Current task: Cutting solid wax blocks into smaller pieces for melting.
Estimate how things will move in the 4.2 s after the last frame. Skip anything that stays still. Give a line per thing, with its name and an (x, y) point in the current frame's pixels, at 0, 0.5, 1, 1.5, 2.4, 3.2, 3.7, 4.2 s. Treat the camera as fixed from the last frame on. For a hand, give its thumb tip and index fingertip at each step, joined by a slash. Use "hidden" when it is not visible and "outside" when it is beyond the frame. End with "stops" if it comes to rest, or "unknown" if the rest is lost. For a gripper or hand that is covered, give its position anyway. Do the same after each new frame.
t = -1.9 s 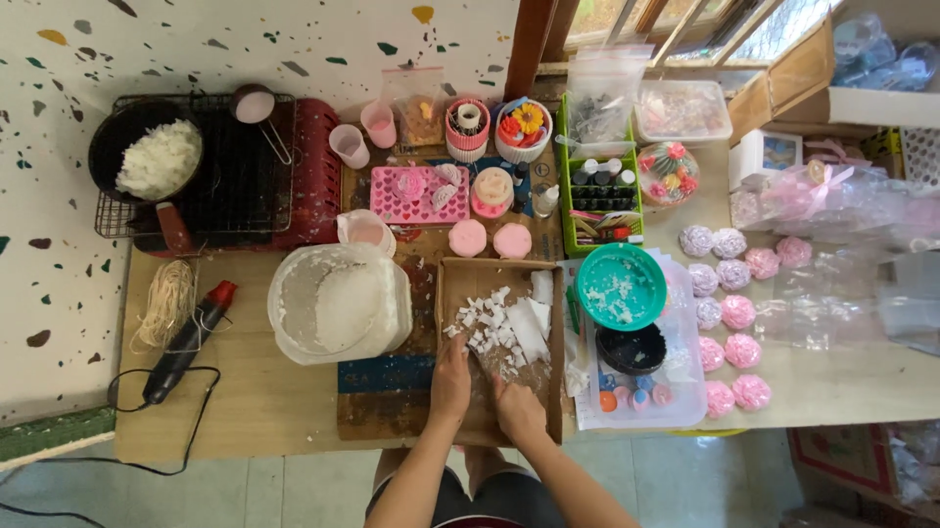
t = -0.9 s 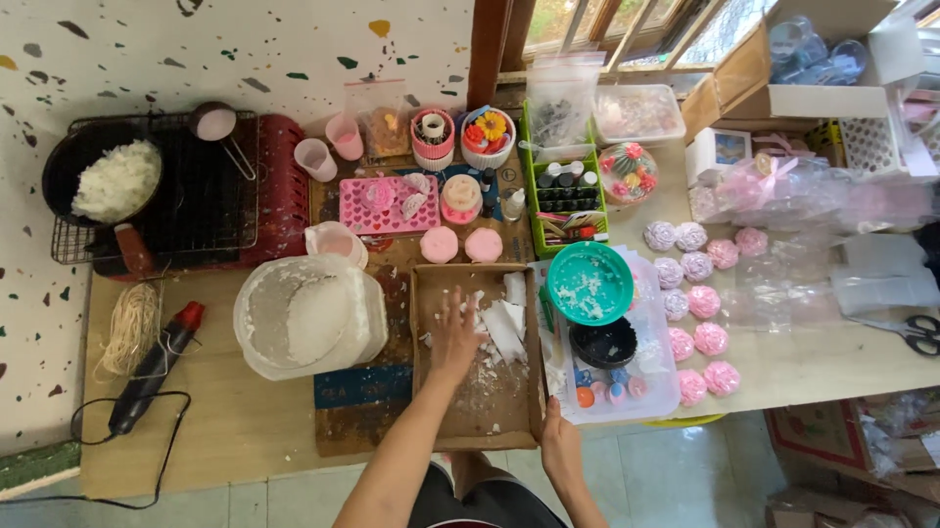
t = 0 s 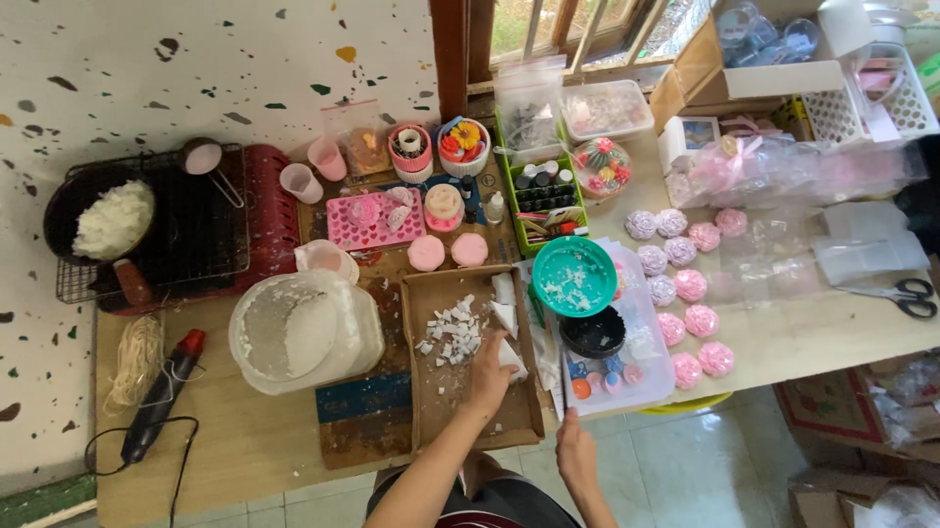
small kitchen knife: (564, 390) (476, 406) (453, 371) (507, 379) (470, 368) (458, 362) stops
large white wax block: (510, 359) (409, 330) (382, 362) (394, 376) (451, 381) (445, 358) stops
pile of white wax chips: (452, 331) (452, 331) (468, 313) (476, 306) stops
left hand: (516, 364)/(508, 330) (420, 332)/(389, 305) (388, 359)/(354, 339) (399, 371)/(364, 347) (452, 390)/(440, 391) (439, 350)/(436, 359) stops
right hand: (574, 409)/(561, 447) (480, 403)/(506, 418) (466, 369)/(485, 386) (509, 395)/(520, 394) (474, 371)/(484, 388) (470, 375)/(476, 399) (468, 372)/(475, 398) (467, 366)/(479, 392)

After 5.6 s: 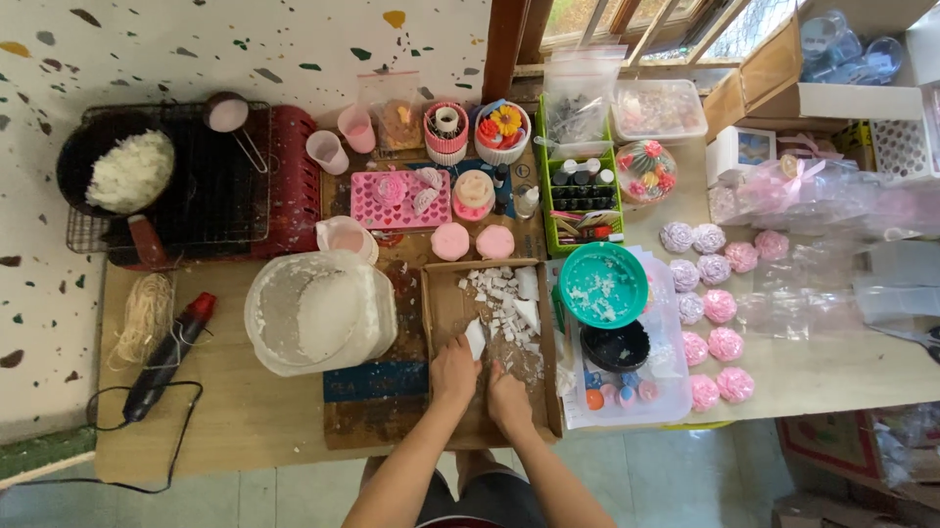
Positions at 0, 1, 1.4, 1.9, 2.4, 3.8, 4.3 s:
small kitchen knife: (491, 356) (503, 365) (507, 367) (495, 363) (501, 363) (486, 364) (491, 371)
left hand: (478, 367)/(460, 347) (461, 363)/(454, 353) (462, 363)/(454, 349) (464, 367)/(456, 350) (462, 366)/(448, 345) (466, 370)/(458, 367) (464, 372)/(456, 366)
right hand: (497, 364)/(499, 388) (509, 376)/(515, 402) (508, 379)/(515, 409) (500, 369)/(505, 394) (506, 375)/(513, 404) (493, 367)/(503, 392) (500, 374)/(508, 398)

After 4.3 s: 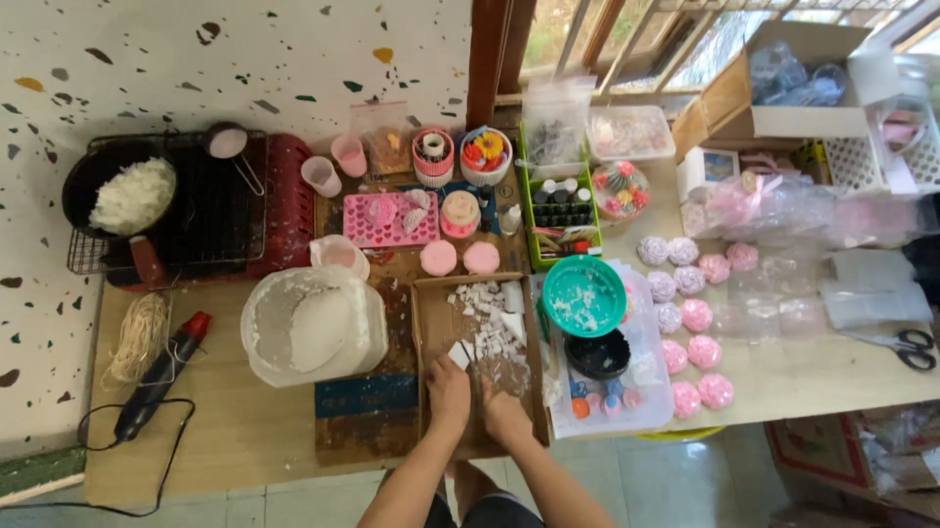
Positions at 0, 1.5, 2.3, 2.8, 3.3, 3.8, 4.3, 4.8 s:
small kitchen knife: (480, 370) (489, 362) (484, 362) (482, 359) (489, 365) (502, 370) (500, 379) (484, 357)
large white wax block: (460, 355) (465, 335) (462, 358) (461, 358) (457, 348) (467, 341) stops
left hand: (454, 371)/(446, 366) (461, 334)/(464, 325) (463, 327)/(461, 325) (463, 327)/(462, 329) (451, 333)/(441, 319) (472, 350)/(441, 313) (466, 351)/(439, 315) (458, 358)/(451, 326)
right hand: (489, 372)/(498, 397) (491, 371)/(495, 394) (489, 363)/(490, 394) (486, 358)/(486, 389) (494, 370)/(501, 400) (509, 378)/(510, 404) (505, 392)/(511, 407) (495, 380)/(494, 371)

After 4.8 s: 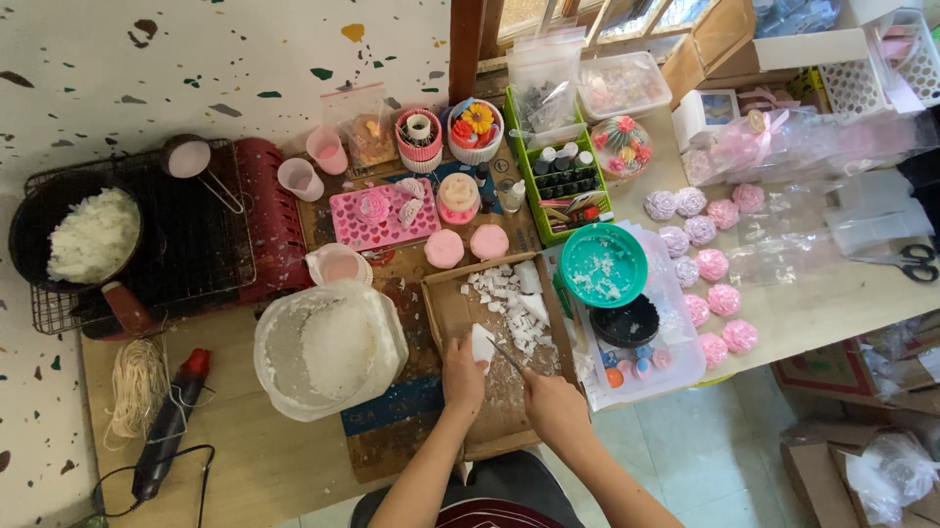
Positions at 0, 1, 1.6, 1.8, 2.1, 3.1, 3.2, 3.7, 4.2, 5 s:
small kitchen knife: (513, 361) (521, 363) (518, 362) (495, 349) (502, 351) (526, 358) (525, 360) (517, 360) (535, 374) (519, 369)
left hand: (482, 363)/(468, 330) (477, 363)/(472, 329) (471, 361)/(472, 330) (475, 362)/(471, 337) (476, 359)/(474, 340) (473, 354)/(475, 336) (473, 355)/(476, 336) (476, 357)/(473, 336) (498, 332)/(499, 325) (491, 327)/(485, 326)
right hand: (530, 384)/(525, 374) (542, 387)/(539, 372) (529, 385)/(525, 369) (513, 371)/(509, 368) (492, 355)/(495, 354) (528, 375)/(542, 378) (529, 377)/(542, 379) (523, 376)/(535, 377) (545, 388)/(553, 400) (522, 377)/(528, 388)

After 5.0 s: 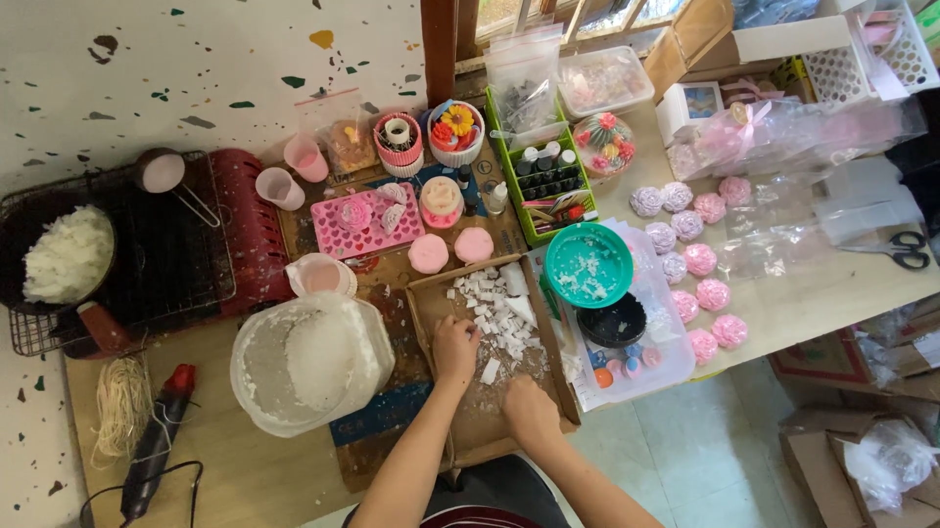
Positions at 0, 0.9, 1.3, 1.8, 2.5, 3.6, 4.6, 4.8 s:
small kitchen knife: (507, 374) (511, 358) (508, 365) (503, 363) (505, 362) (490, 369) stops
large white wax block: hidden hidden hidden hidden (451, 331) (425, 329) stops
small cut slab of white wax: (491, 371) (491, 371) (491, 371) (491, 371) hidden (473, 352) stops
left hand: (477, 333)/(472, 331) (481, 333)/(483, 323) (486, 338)/(479, 325) (483, 338)/(480, 327) (478, 359)/(468, 342) (466, 350)/(462, 349) (465, 344)/(462, 344) (466, 339)/(462, 343)

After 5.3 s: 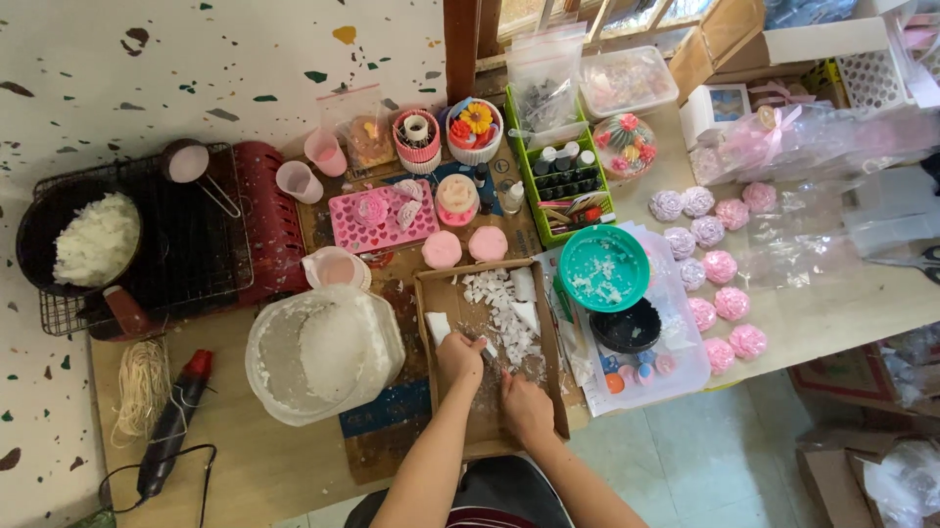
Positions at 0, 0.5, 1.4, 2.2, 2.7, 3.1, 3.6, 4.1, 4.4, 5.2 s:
left hand: (484, 341)/(469, 350) (476, 333)/(471, 346) (488, 351)/(477, 329) (479, 346)/(484, 339) (478, 343)/(483, 332) (473, 346)/(478, 336) (473, 346)/(480, 338) (475, 346)/(476, 339) (475, 349)/(468, 327) (471, 348)/(461, 322)

